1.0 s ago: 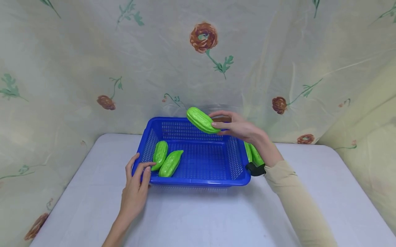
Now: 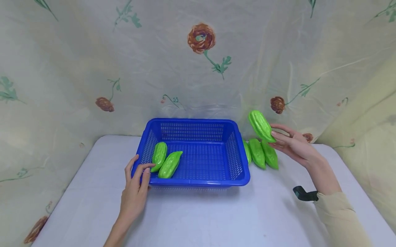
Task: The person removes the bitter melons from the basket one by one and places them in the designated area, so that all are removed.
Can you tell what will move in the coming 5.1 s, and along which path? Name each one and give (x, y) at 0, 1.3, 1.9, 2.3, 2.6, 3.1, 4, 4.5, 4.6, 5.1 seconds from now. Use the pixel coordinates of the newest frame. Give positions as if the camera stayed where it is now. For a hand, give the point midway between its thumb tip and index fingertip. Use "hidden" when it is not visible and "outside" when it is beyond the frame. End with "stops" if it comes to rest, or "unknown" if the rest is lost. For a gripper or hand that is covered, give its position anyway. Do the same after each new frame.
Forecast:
green bitter melon: (261, 126) (284, 152) stops
right hand: (271, 130) (290, 151) (290, 146) (289, 133) (280, 129) (239, 127) (188, 128) (178, 140) (178, 141) (175, 145)

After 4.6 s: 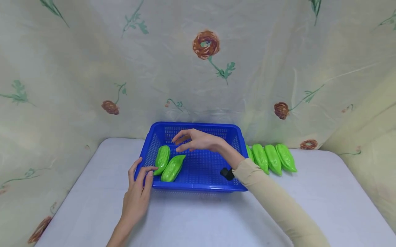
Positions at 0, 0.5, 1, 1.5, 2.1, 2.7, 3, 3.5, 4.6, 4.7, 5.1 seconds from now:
green bitter melon: (173, 168) (173, 168) (173, 171) (171, 175) (171, 172) (185, 164) (196, 150) (225, 136) (289, 142) (294, 142) (303, 153)
right hand: (181, 145) (179, 148) (181, 157) (179, 167) (179, 164) (192, 156) (204, 144) (234, 134) (294, 142) (297, 143) (302, 153)

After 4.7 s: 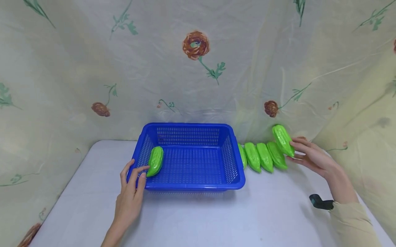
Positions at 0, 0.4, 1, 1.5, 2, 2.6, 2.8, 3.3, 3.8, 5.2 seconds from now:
green bitter melon: (283, 140) (292, 151) (289, 154) stops
right hand: (288, 141) (293, 150) (294, 153) (291, 153) (297, 149) (260, 120) (236, 120) (199, 122) (178, 128) (164, 148)

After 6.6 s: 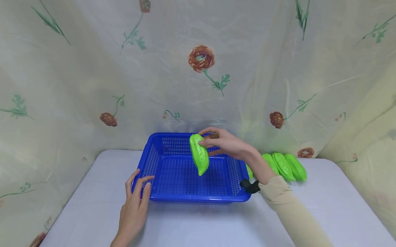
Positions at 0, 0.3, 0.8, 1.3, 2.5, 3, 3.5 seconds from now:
green bitter melon: (199, 154) (219, 150) (254, 147) (289, 156) hidden hidden (309, 168)
right hand: (204, 137) (224, 134) (257, 134) (284, 142) unknown

